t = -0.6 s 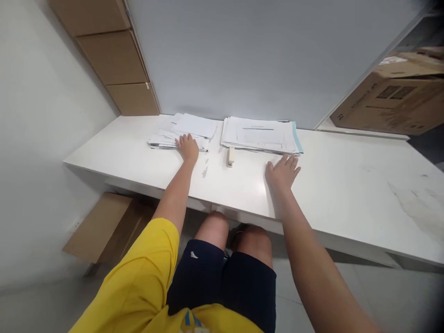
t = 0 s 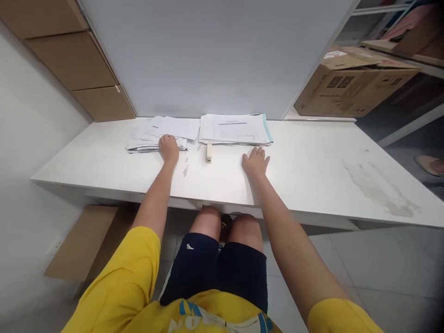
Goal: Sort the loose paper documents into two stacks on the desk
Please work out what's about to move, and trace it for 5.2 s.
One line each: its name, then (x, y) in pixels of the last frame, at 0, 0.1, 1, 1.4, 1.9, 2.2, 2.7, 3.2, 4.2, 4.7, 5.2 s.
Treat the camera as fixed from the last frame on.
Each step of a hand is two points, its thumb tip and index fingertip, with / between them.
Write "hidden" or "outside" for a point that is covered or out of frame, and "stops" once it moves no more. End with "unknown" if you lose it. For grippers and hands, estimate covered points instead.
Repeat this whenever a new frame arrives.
white printed forms: (176, 129) (178, 129) (183, 129) (181, 128) (190, 140) (220, 158) (229, 153) (284, 159) (237, 205) (240, 205) (229, 202)
left hand: (173, 139)/(176, 138) (175, 139)/(178, 138) (187, 138)/(186, 137) (183, 142)/(184, 136) (179, 152)/(181, 148) (211, 173)/(215, 173) (215, 173)/(220, 165) (205, 161)/(203, 150) (225, 225)/(221, 207) unknown
right hand: (246, 154)/(256, 148) (246, 154)/(255, 148) (247, 153)/(256, 147) (247, 153)/(254, 147) (247, 154)/(254, 148) (242, 158)/(244, 143) (249, 156)/(248, 158) (288, 169)/(283, 175) (240, 226)/(242, 231) (224, 219)/(228, 215) (223, 215)/(224, 218)

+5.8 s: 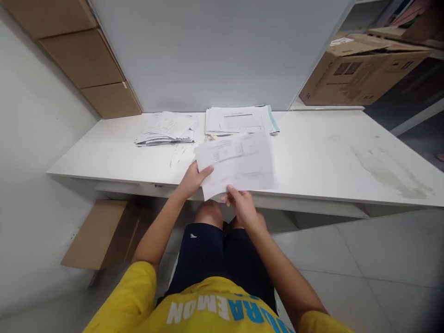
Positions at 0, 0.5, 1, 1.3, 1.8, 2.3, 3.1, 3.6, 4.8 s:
white printed forms: (234, 164) (230, 147) (233, 149) (238, 151) (233, 166) (236, 160) (235, 162) (236, 162) (238, 164)
left hand: (211, 162)/(215, 157) (212, 152)/(211, 148) (205, 150)/(209, 143) (213, 155)/(214, 148) (216, 140)/(216, 134) (221, 145)/(226, 144) (222, 142)/(223, 136) stops
right hand: (227, 184)/(227, 192) (251, 156)/(253, 145) (253, 153)/(257, 147) (256, 153)/(258, 145) (250, 161)/(250, 148) (253, 159)/(260, 143) (253, 160)/(257, 143) (253, 160)/(251, 151) (257, 161)/(252, 155)

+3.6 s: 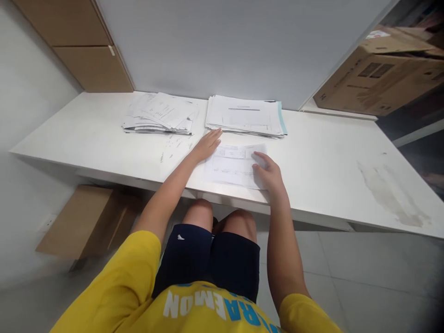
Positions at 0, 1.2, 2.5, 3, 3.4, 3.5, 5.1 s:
white printed forms: (234, 166) (237, 167) (248, 122) (243, 120) (241, 119) (242, 119) (244, 108)
left hand: (221, 141)/(224, 133) (222, 142)/(225, 133) (204, 125)/(204, 118) (206, 128)/(208, 125) (207, 127)/(210, 126) (207, 126)/(210, 126) (176, 131)/(173, 119)
right hand: (254, 165)/(253, 154) (257, 166)/(253, 158) (267, 123)/(265, 114) (259, 114)/(261, 109) (238, 137)/(245, 123) (238, 134)/(244, 123) unknown

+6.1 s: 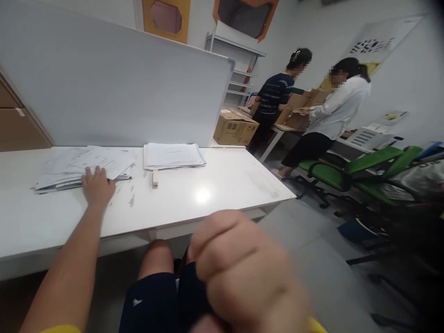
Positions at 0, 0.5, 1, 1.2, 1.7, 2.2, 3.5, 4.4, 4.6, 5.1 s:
white sheets with text: (103, 162) (110, 162) (107, 155) (114, 157) (116, 157) (131, 170) (164, 209) (158, 218) (165, 213) (178, 187)
left hand: (113, 180)/(105, 170) (114, 182)/(112, 172) (117, 173)/(106, 158) (116, 175)/(109, 157) (116, 173)/(115, 155) (119, 180)/(123, 172) (175, 217)/(175, 209) (155, 237)/(163, 220) (162, 231)/(169, 215) (151, 188)/(145, 178)

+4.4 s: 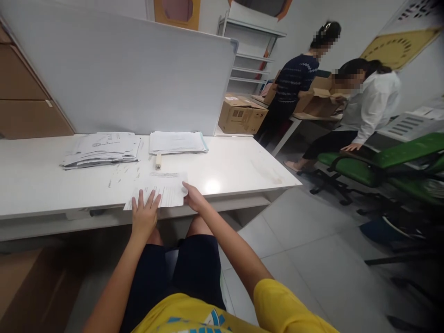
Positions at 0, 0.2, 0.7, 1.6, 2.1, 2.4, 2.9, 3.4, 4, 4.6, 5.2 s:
small cream stapler: (158, 162) (158, 162) (158, 162) (158, 162) (158, 162) (158, 162) (158, 162) hidden hidden (160, 170) (164, 170)
white sheets with text: (157, 191) (163, 188) (176, 167) (169, 170) (172, 171) (171, 172) (175, 182) (184, 181) (192, 175) (176, 149) (172, 148)
left hand: (155, 209)/(163, 195) (161, 205)/(168, 192) (152, 167)/(147, 159) unknown
right hand: (182, 182)/(177, 183) (179, 188)/(177, 186) (196, 171)/(194, 172) (193, 173)/(191, 172) (193, 173)/(191, 171) (193, 174)/(192, 173) (193, 180)/(193, 179) (198, 182)/(199, 182) (208, 178)/(210, 179) (193, 146)/(192, 145) (117, 160)/(121, 149)

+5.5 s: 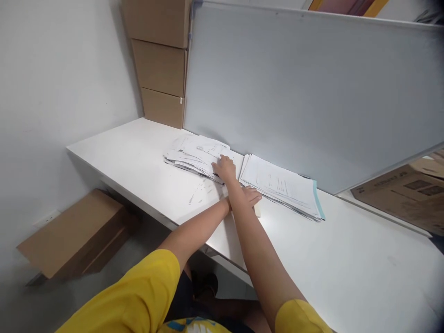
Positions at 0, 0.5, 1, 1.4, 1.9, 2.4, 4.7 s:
white sheets with diagram: (207, 151) (213, 153) (210, 148) (210, 149) (210, 150) (211, 149) (268, 193)
left hand: (260, 199)/(259, 202) (261, 204)/(260, 204) (261, 203)/(258, 204) (261, 202)/(259, 206) (260, 206)/(258, 206) (261, 203)/(259, 207) (270, 164)/(278, 163)
right hand: (215, 163)/(220, 156) (217, 162)/(222, 159) (216, 161)/(221, 153) (218, 161)/(222, 154) (216, 161)/(220, 155) (220, 158)/(220, 156) (277, 187)/(277, 186)

